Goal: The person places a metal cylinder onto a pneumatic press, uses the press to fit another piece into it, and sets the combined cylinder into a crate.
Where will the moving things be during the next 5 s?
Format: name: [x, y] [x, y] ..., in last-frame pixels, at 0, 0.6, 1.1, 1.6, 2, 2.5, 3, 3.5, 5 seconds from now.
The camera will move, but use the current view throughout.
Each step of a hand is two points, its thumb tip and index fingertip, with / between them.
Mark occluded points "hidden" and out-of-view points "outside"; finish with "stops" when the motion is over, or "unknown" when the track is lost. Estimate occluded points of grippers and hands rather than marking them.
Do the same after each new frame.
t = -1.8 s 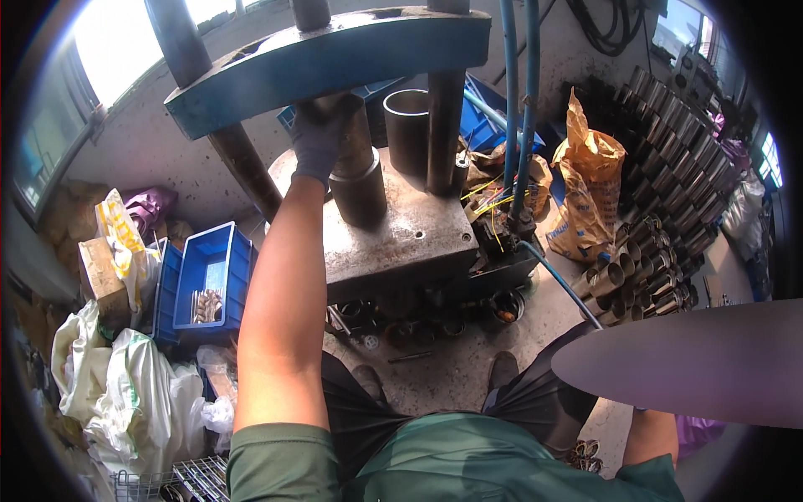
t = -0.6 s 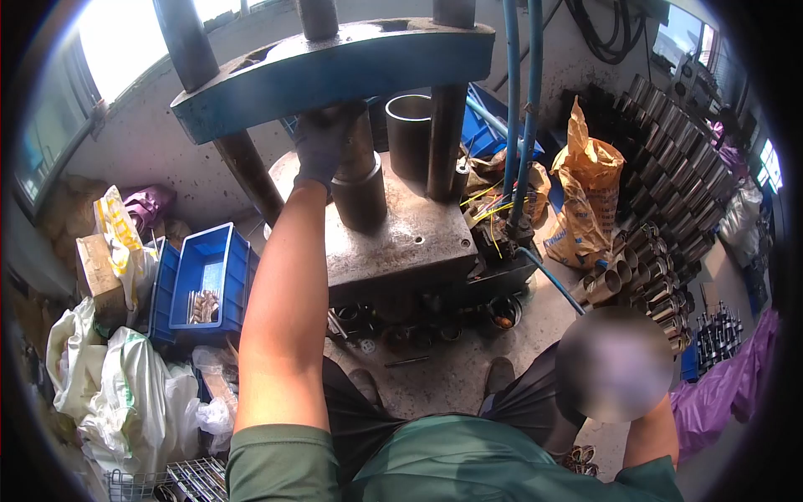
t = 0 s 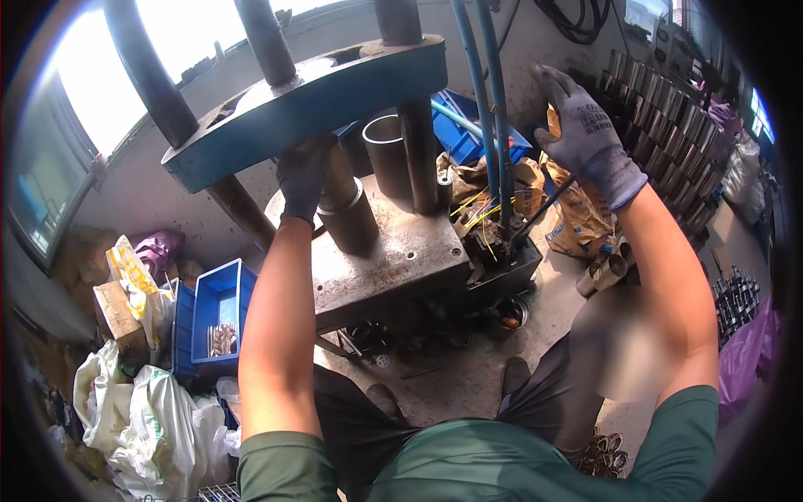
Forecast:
press lever with ball knob: [546, 207] [549, 196] [553, 193] [549, 193] [550, 198] [554, 215] [566, 274] stops
thin steel motor shell: [335, 179] [331, 182] [330, 180] [327, 179] [327, 177] [327, 175] [317, 139] [296, 255] hidden
small steel spacer tube: hidden hidden hidden hidden [316, 160] [317, 161] [303, 212] [293, 257] [299, 254]
left hand: [335, 137]/[319, 135] [319, 139]/[303, 126] [325, 141]/[309, 129] [334, 158]/[318, 165] [331, 174]/[313, 167] [326, 165]/[322, 155] [326, 164]/[329, 142] [305, 257]/[288, 264] [75, 366]/[82, 373]
right hand: [539, 125]/[533, 66] [533, 114]/[546, 114] [523, 111]/[540, 122] [525, 124]/[542, 121] [527, 123]/[548, 122] [550, 153]/[564, 148] [498, 344]/[490, 311] [489, 363]/[464, 339] [466, 293]/[458, 282]

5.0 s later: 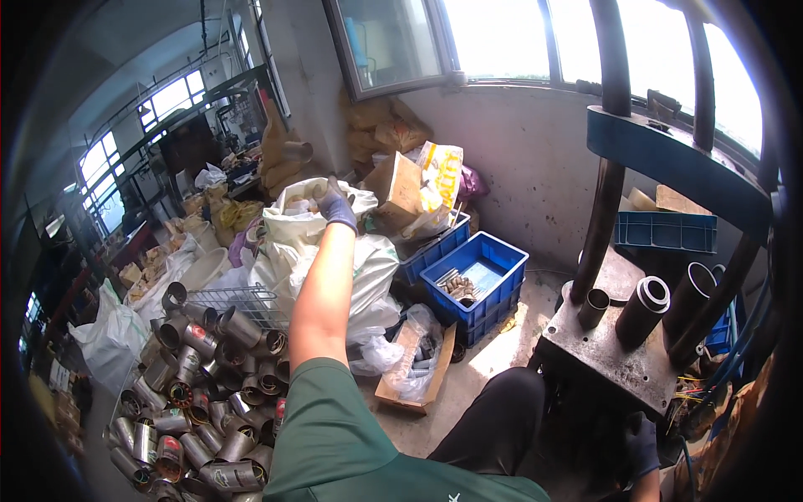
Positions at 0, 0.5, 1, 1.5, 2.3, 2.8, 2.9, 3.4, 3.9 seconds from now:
wide dark steel sleeve: [640, 318] [640, 318] [630, 318] [652, 357] [641, 350] [636, 350] [638, 349] [646, 338] [643, 302]
thick-walled steel pusher cylinder: [654, 291] [654, 291] [651, 283] hidden hidden [668, 396] [665, 406] [671, 394] [664, 359]
wire-wound stator ring: hidden hidden hidden [624, 325] [591, 334] [585, 327] stops
left hand: [331, 173]/[327, 183] [592, 287]/[593, 283] [610, 307]/[612, 307] [622, 310]/[618, 307] [583, 337]/[593, 320] [667, 369]/[674, 347] [668, 368]/[674, 345] [653, 338]/[664, 318] [637, 312]/[640, 295]
right hand: [627, 433]/[631, 421] [625, 401]/[628, 376] [631, 300]/[645, 271] [677, 348]/[688, 338] [671, 350]/[678, 343] [689, 387]/[681, 382] [691, 399]/[685, 396] [697, 388]/[707, 383] [664, 370]/[690, 340]

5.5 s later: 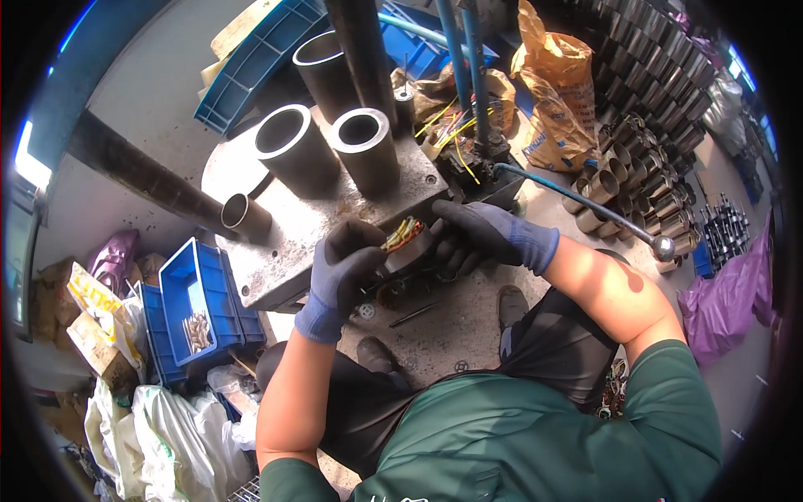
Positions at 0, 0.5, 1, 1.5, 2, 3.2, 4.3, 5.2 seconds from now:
wire-wound stator ring: [405, 243] [518, 251] [633, 300] [608, 395] [622, 390] hidden hidden hidden
left hand: [377, 254]/[380, 246] [425, 277]/[436, 253] [413, 296]/[418, 271] [393, 313]/[400, 291] [385, 312]/[390, 294] [399, 254]/[385, 251] outside outside
right hand: [435, 222]/[431, 237] [518, 245]/[523, 242] [633, 298]/[638, 294] [609, 395]/[615, 393] [621, 389]/[626, 397] [518, 237]/[524, 222] [458, 209]/[447, 200] [474, 230]/[447, 228]

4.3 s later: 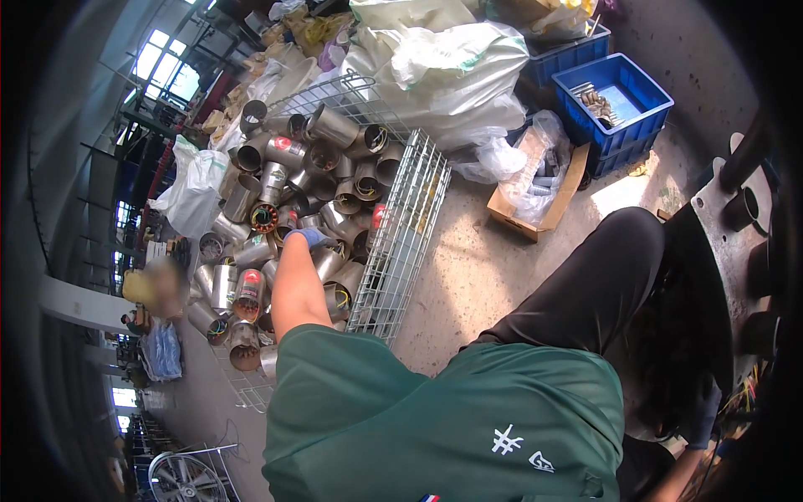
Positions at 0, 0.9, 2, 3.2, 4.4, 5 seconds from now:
steel motor shell with red label: [322, 261] [321, 244] [724, 194] hidden hidden hidden
left hand: [336, 241]/[326, 235] [321, 268]/[307, 255] [695, 214]/[702, 184] [671, 404]/[683, 398] [684, 392]/[705, 387] [745, 326]/[764, 283]
right hand: [699, 387]/[705, 377] [689, 406]/[698, 383] [706, 391]/[729, 349] unknown

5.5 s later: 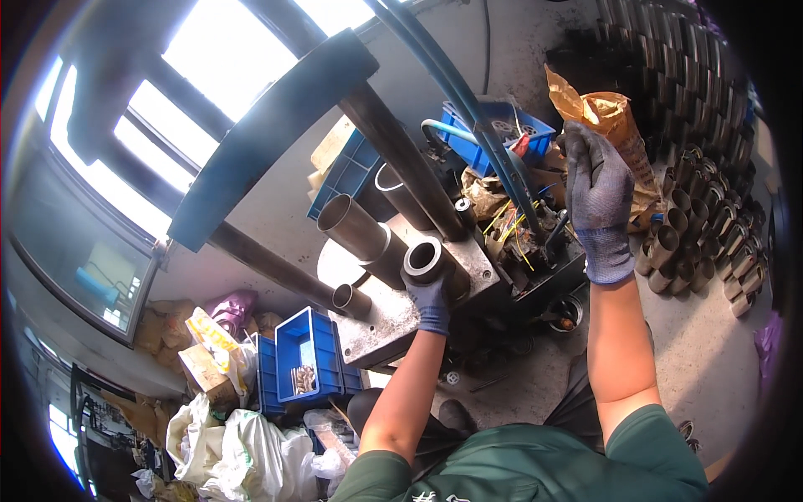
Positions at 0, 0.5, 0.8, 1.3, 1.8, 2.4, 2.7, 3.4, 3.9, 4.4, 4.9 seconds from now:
press lever with ball knob: [562, 221] [571, 238] [574, 241] [575, 239] [576, 242] [569, 252] [564, 264] [585, 302] [582, 305] stops
small steel spacer tube: [351, 301] [351, 301] [351, 301] [351, 301] [350, 296] [284, 227] [295, 185] [299, 178] [298, 180] [300, 183] [307, 189]
thick-walled steel pusher cylinder: [433, 266] [343, 242] [309, 198] [326, 197] [331, 203] stops
left hand: [449, 263]/[416, 253] [326, 240]/[315, 222] [307, 179]/[281, 175] [335, 190]/[301, 189] [361, 287]/[338, 294] [287, 226]/[260, 220] [311, 174]/[279, 175] [334, 173]/[312, 175] [333, 174]/[309, 178] [332, 172]/[307, 177] [338, 178]/[310, 182]
right hand: [577, 137]/[575, 123] [577, 152]/[581, 125] [570, 153]/[578, 120] [566, 166]/[575, 139] [576, 168]/[580, 143] [574, 196]/[570, 157] [572, 228]/[570, 209] [601, 389]/[624, 371] [600, 380]/[619, 373] stops

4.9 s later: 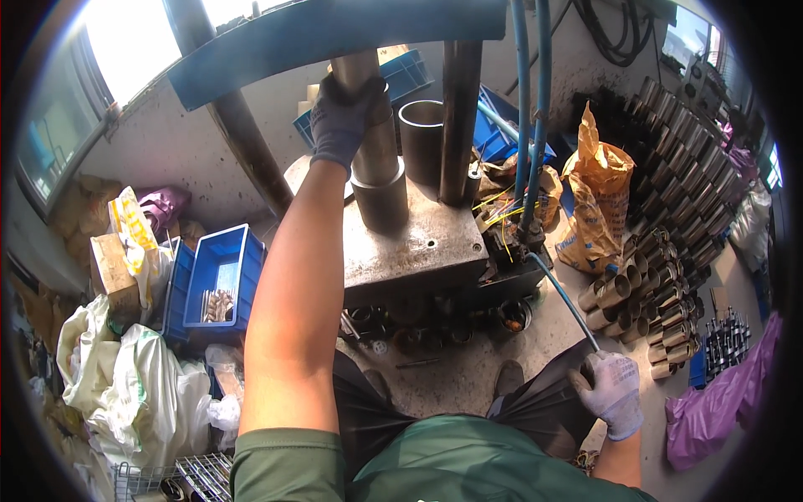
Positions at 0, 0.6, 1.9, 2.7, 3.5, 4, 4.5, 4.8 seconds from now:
press lever with ball knob: [568, 305] [567, 303] [579, 245] [576, 215] [581, 251] [586, 281] stops
small steel spacer tube: [355, 74] [357, 85] hidden [369, 122] [336, 194] [321, 231] [319, 235] [318, 238]
steel motor shell with red label: [375, 153] [375, 153] [380, 146] [375, 146] [323, 171] [321, 232] [339, 225] [392, 261]
left hand: [384, 84]/[339, 78] [388, 94]/[344, 88] [390, 127]/[384, 115] [380, 137]/[371, 116] [327, 174]/[308, 166] [336, 233]/[313, 233] [328, 246]/[311, 228] [351, 241]/[391, 232]
right hand: [572, 376]/[591, 376] [572, 374]/[593, 372] [604, 209]/[609, 182] [576, 130]/[585, 107] [627, 215]/[625, 187] [499, 344]/[487, 310] [451, 347]/[440, 285] [446, 315]/[440, 289]

